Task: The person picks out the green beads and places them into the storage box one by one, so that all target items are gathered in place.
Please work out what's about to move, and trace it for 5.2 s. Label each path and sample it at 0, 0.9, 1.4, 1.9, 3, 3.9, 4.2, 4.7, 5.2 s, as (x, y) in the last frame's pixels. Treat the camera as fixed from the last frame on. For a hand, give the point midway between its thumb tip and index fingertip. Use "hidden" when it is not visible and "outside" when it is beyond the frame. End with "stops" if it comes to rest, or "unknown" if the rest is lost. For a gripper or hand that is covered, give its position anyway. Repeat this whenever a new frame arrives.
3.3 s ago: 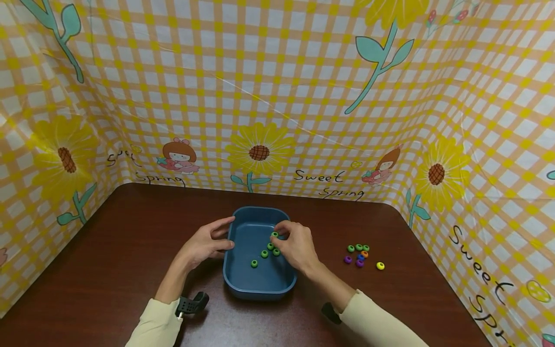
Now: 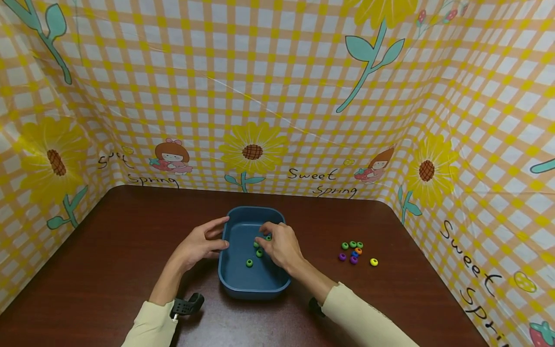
green bead: (345, 246) (345, 246) (345, 246) (345, 246) (344, 245) (342, 239) (330, 233) (307, 224) (281, 228)
right hand: (272, 234) (282, 226) (313, 223) (350, 227) (356, 241) (354, 236) (342, 229) (318, 223) (294, 226)

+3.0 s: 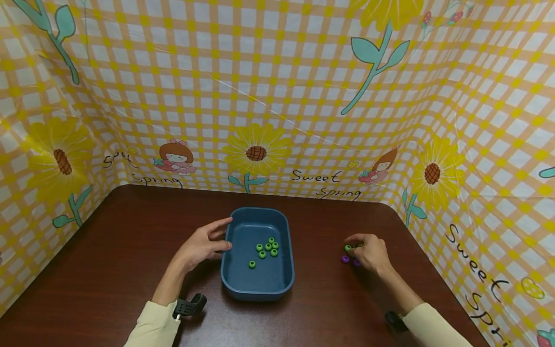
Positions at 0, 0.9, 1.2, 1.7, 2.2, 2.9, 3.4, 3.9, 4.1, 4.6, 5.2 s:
green bead: (348, 248) (345, 242) (334, 235) (310, 226) (284, 229) (266, 238) (259, 241) (258, 244) (258, 245) (256, 247) (248, 249)
right hand: (360, 243) (357, 239) (345, 231) (321, 225) (297, 227) (278, 236) (271, 240) (271, 244) stops

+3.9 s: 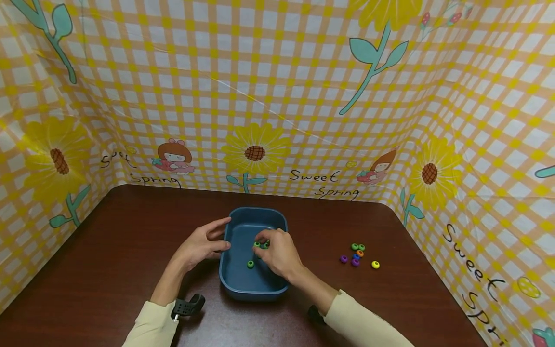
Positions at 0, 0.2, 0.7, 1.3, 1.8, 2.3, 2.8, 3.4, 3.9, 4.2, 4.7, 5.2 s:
green bead: (257, 244) (256, 245) (255, 247) (246, 249) stops
right hand: (269, 243) (269, 245) (268, 246) (267, 246) (268, 243) (269, 240) (295, 227) (352, 225) (369, 234) (370, 238) (368, 243) (367, 245)

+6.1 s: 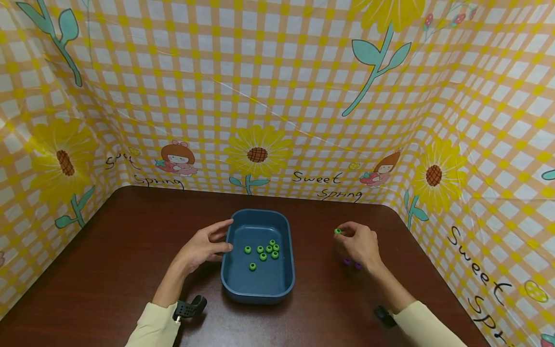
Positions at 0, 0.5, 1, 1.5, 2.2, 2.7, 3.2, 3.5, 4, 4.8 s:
green bead: (337, 231) (315, 224) (291, 227) (273, 234) (269, 243) (271, 249) (270, 251) (270, 251) (270, 251) (261, 291)
right hand: (349, 230) (327, 224) (303, 227) (286, 235) (282, 243) (284, 249) stops

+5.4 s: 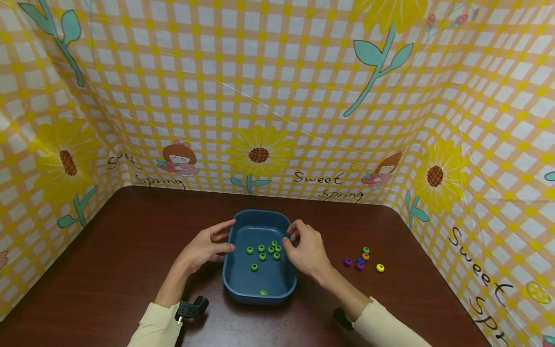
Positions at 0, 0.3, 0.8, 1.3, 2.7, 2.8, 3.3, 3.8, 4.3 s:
green bead: (366, 250) (366, 250) (366, 250) (366, 250) (362, 240) (359, 237) (335, 230) (302, 233) (280, 242)
right hand: (301, 235) (323, 231) (360, 230) (375, 237) (373, 237) (370, 234) (347, 227) (315, 231) (294, 240)

